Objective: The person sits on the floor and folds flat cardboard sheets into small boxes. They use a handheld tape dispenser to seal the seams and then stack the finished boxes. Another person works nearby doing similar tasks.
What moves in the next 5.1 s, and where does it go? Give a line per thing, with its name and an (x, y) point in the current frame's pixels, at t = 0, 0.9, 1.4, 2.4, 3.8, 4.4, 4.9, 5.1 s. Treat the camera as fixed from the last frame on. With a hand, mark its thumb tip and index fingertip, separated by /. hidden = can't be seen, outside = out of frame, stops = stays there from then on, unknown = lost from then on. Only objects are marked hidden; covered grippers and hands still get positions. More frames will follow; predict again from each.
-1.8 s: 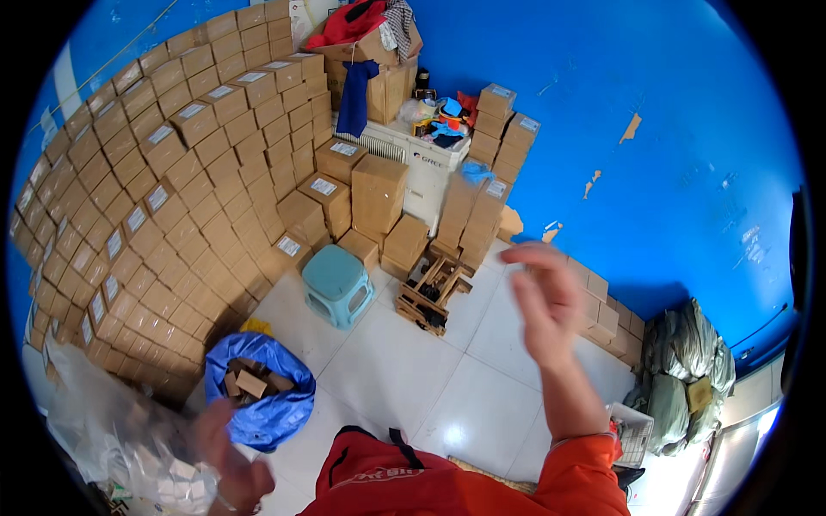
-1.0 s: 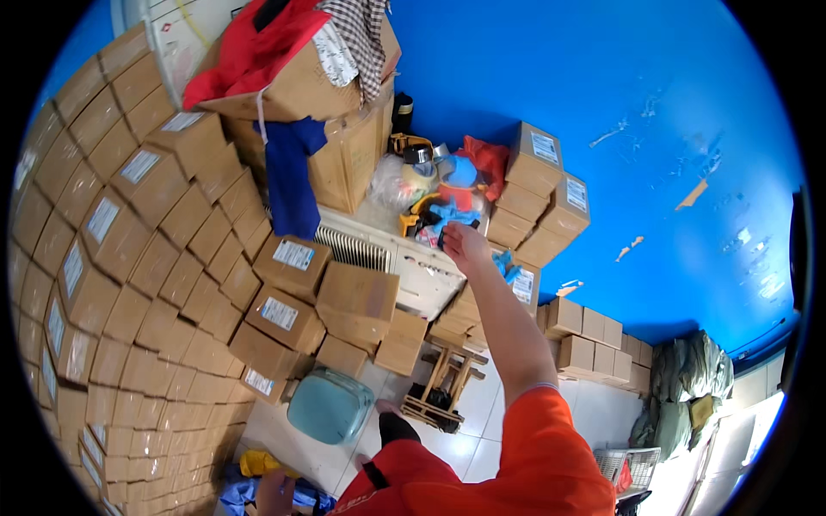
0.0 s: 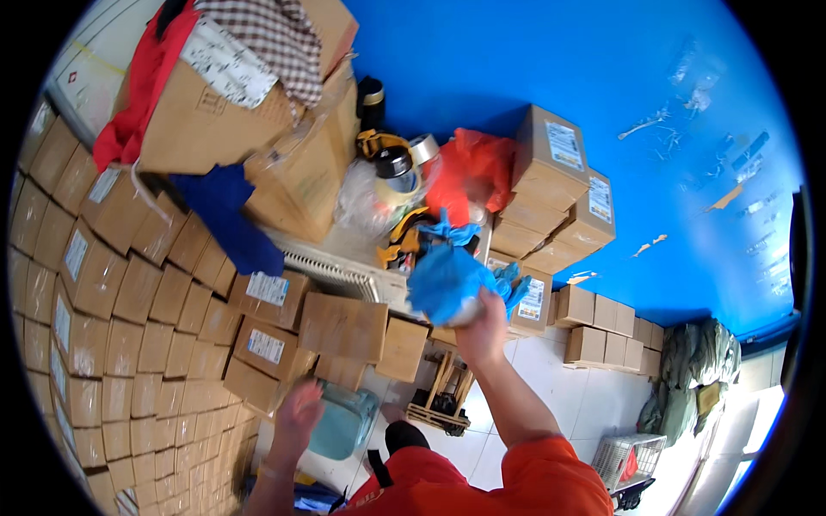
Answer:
yellow and black tape dispenser: (460, 307) (299, 388) (306, 371) (280, 427) (172, 459) (195, 463) (208, 473) (211, 474)
blue rubber glove: (445, 280) (381, 391) (440, 321) (320, 442) (443, 370) (406, 384) (456, 283) (473, 206)
left hand: (321, 412)/(315, 391) (281, 392)/(309, 369) (275, 364)/(295, 364) (267, 428)/(258, 396) (138, 447)/(165, 444) (161, 451)/(188, 446) (174, 464)/(199, 457) (178, 465)/(204, 458)
right hand: (484, 285)/(466, 274) (433, 388)/(442, 385) (502, 305)/(497, 315) (348, 423)/(324, 415) (453, 355)/(445, 355) (424, 411)/(428, 408) (468, 289)/(459, 282) (491, 210)/(492, 190)

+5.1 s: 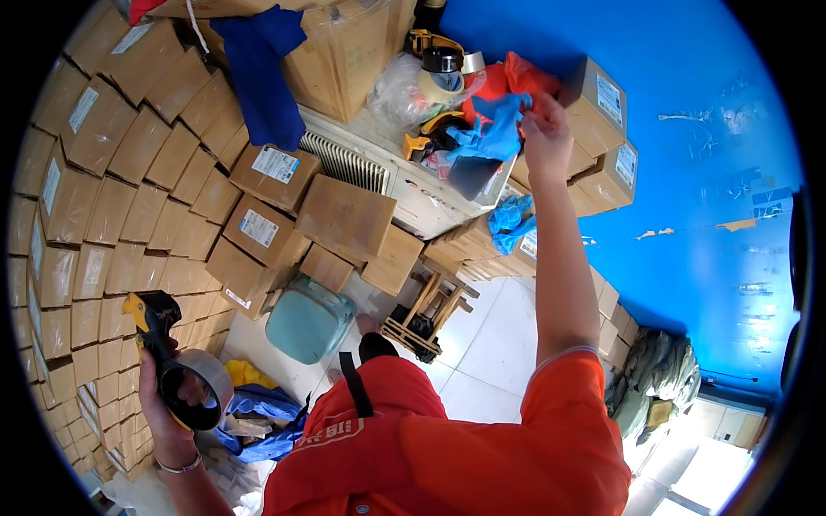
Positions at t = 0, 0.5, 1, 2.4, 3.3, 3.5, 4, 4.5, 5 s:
yellow and black tape dispenser: (176, 361) (204, 380) (209, 508) outside outside outside outside outside outside
blue rubber glove: (501, 121) (483, 125) (483, 125) hidden hidden hidden hidden hidden hidden
left hand: (141, 349)/(171, 341) (168, 385)/(190, 359) outside/(194, 490) outside outside outside outside unknown
right hand: (523, 122)/(528, 104) (264, 371)/(247, 366) (257, 474)/(269, 492) outside outside outside outside outside unknown

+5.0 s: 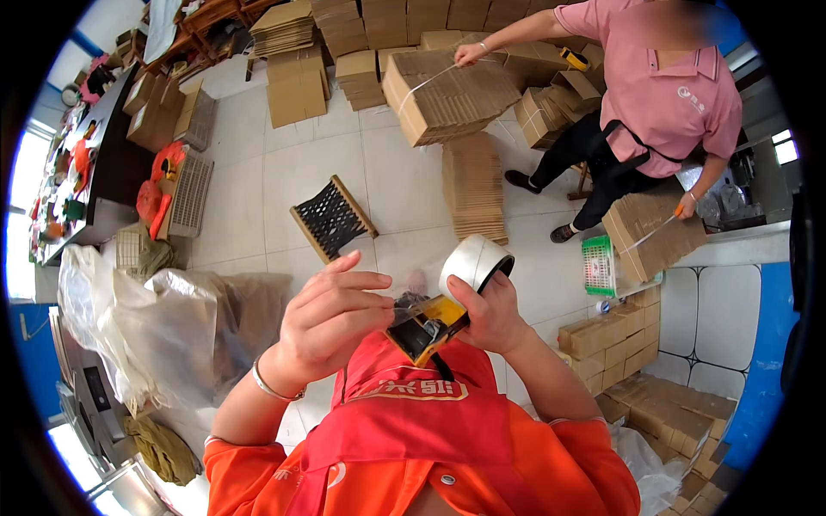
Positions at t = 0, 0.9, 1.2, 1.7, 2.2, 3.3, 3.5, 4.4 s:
yellow and black tape dispenser: (448, 303) (476, 121) (489, 81) (506, 95) (505, 93) (506, 100) (511, 100) (532, 87)
left hand: (382, 322)/(388, 318) (443, 39)/(450, 34) (477, 34)/(480, 29) (491, 37)/(499, 33) (493, 41)/(500, 36) (494, 49)/(503, 44) (502, 46)/(509, 39) (509, 53)/(521, 44)
right hand: (438, 314)/(446, 277) (463, 133)/(478, 98) (476, 98)/(502, 57) (490, 108)/(515, 75) (498, 107)/(516, 75) (491, 111)/(508, 83) (498, 110)/(520, 83) (513, 103)/(548, 69)

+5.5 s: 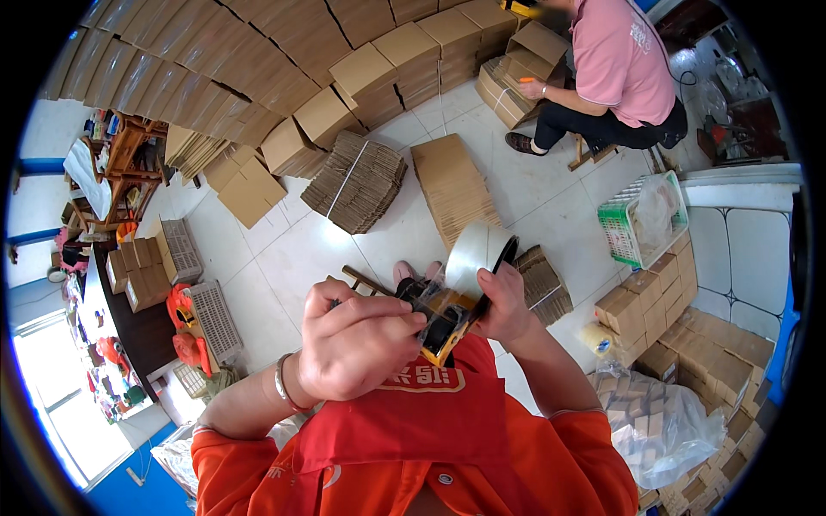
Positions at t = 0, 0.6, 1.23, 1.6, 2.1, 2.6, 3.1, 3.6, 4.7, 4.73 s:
yellow and black tape dispenser: (460, 294) (457, 297) (437, 307) (421, 310) (454, 275) (454, 275) (420, 224) (448, 243) (448, 257) (448, 257)
left hand: (404, 335)/(414, 324) (398, 353)/(419, 337) (384, 363)/(395, 338) (375, 344)/(383, 332) (361, 377)/(362, 368) (355, 390)/(352, 403) (428, 336)/(441, 329) (304, 225)/(308, 216) (288, 226)/(289, 223) (293, 225)/(294, 220)
right hand: (442, 311)/(472, 270) (438, 310)/(466, 272) (423, 324)/(446, 278) (417, 330)/(428, 273) (448, 297)/(489, 242) (445, 291)/(482, 245) (413, 248)/(451, 212) (437, 266)/(482, 216) (448, 265)/(474, 250) (447, 265)/(473, 250)

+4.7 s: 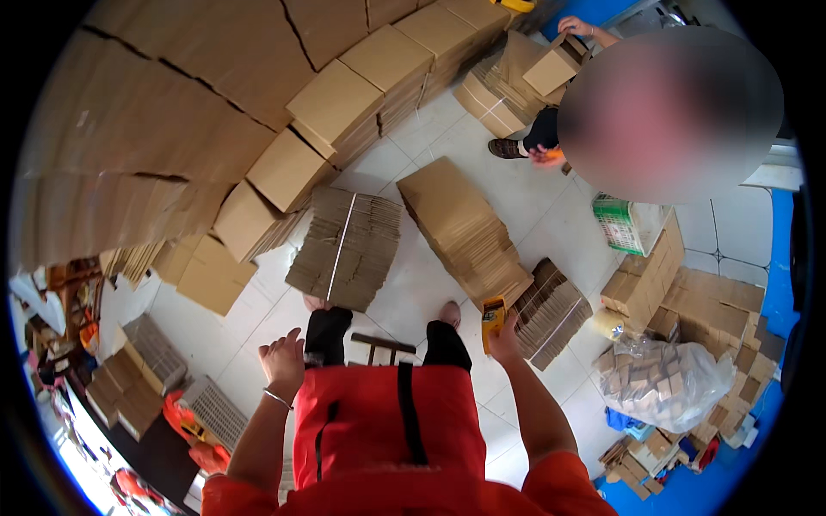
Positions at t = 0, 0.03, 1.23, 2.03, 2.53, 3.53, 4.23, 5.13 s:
yellow and black tape dispenser: (493, 322) (490, 320) (490, 254) (490, 254) (490, 254) (490, 254) (490, 254) (468, 339)
strapped bundle of flat cardboard: (343, 248) (343, 248) (349, 239) (387, 252) (381, 267) (388, 260) stops
left hand: (300, 343)/(298, 336) (303, 336)/(301, 328) (343, 252)/(332, 247) (395, 267)/(391, 261) (375, 309)/(371, 301) (369, 278)/(377, 272) (228, 301)/(221, 289) (428, 183)/(416, 172)
right hand: (493, 330)/(516, 306) (489, 328)/(512, 305) (379, 219)/(393, 203) (431, 297)/(445, 283) (409, 490)/(405, 493) (413, 455)/(386, 464) (494, 380)/(485, 380) (453, 343)/(460, 342)

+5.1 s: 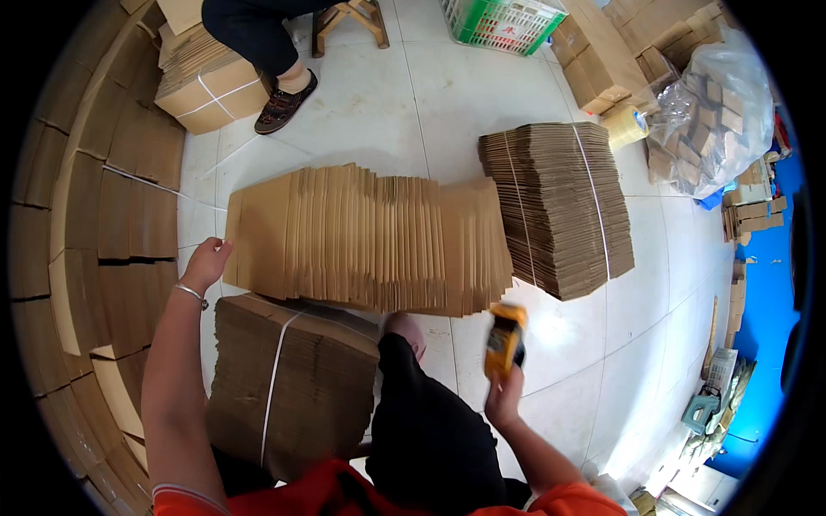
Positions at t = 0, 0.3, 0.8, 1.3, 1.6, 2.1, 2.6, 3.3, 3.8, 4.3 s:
yellow and black tape dispenser: (505, 341) (527, 348) (528, 347) (528, 347) (528, 347) hidden hidden hidden hidden hidden
stack of loose flat cardboard sheets: (365, 240) (365, 242) (359, 241) (227, 216) (249, 205) (201, 169) (271, 460) (295, 423) (283, 456) outside
single flat cardboard box blank: hidden hidden hidden hidden hidden hidden hidden hidden (282, 449) outside
left hand: (233, 244)/(221, 246) (253, 239)/(239, 245) (273, 250)/(249, 238) (182, 208)/(198, 208) (206, 222)/(233, 227) (171, 316)/(122, 204) (345, 506)/(318, 480) (204, 432)/(227, 408) (244, 483)/(218, 465) outside
right hand: (490, 371)/(498, 362) (510, 367)/(517, 366) (438, 271)/(458, 256) (255, 223)/(285, 208) (295, 202)/(299, 211) (311, 201)/(281, 200) (422, 324)/(413, 320) (335, 388)/(326, 368) (361, 421)/(367, 378) outside

